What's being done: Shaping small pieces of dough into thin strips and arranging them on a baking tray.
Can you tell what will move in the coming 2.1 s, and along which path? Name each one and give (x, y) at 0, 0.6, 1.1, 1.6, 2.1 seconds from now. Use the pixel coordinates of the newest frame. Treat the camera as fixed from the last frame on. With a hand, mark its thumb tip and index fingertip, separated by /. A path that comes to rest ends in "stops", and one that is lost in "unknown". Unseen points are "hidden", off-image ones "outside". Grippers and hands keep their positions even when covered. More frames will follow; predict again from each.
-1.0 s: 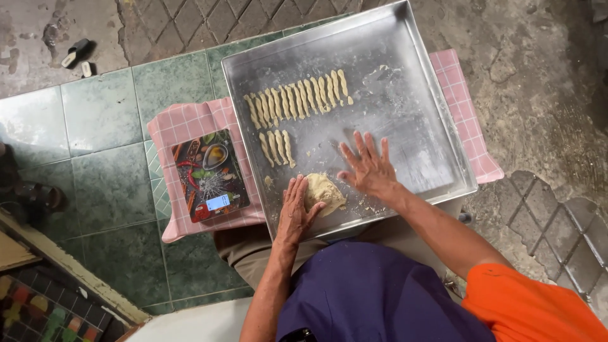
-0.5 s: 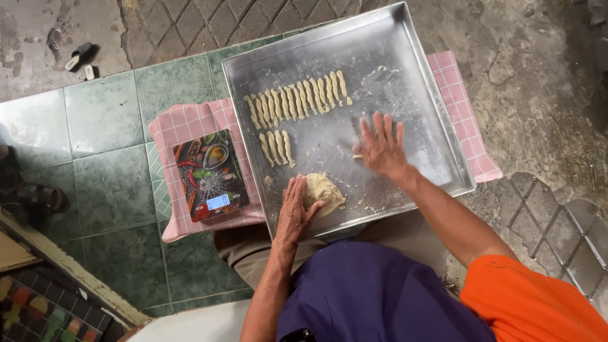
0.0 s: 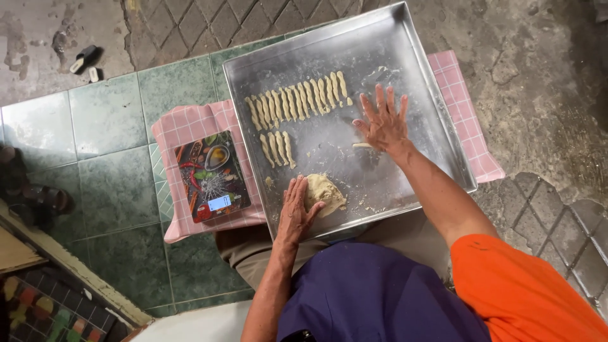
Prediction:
small thin dough strip: (363, 145) (358, 153) (359, 149) (360, 145) (354, 155)
right hand: (355, 122)/(363, 96) (349, 144)/(353, 111) (347, 168)/(347, 134) (352, 135)/(356, 105) (346, 159)/(343, 127)

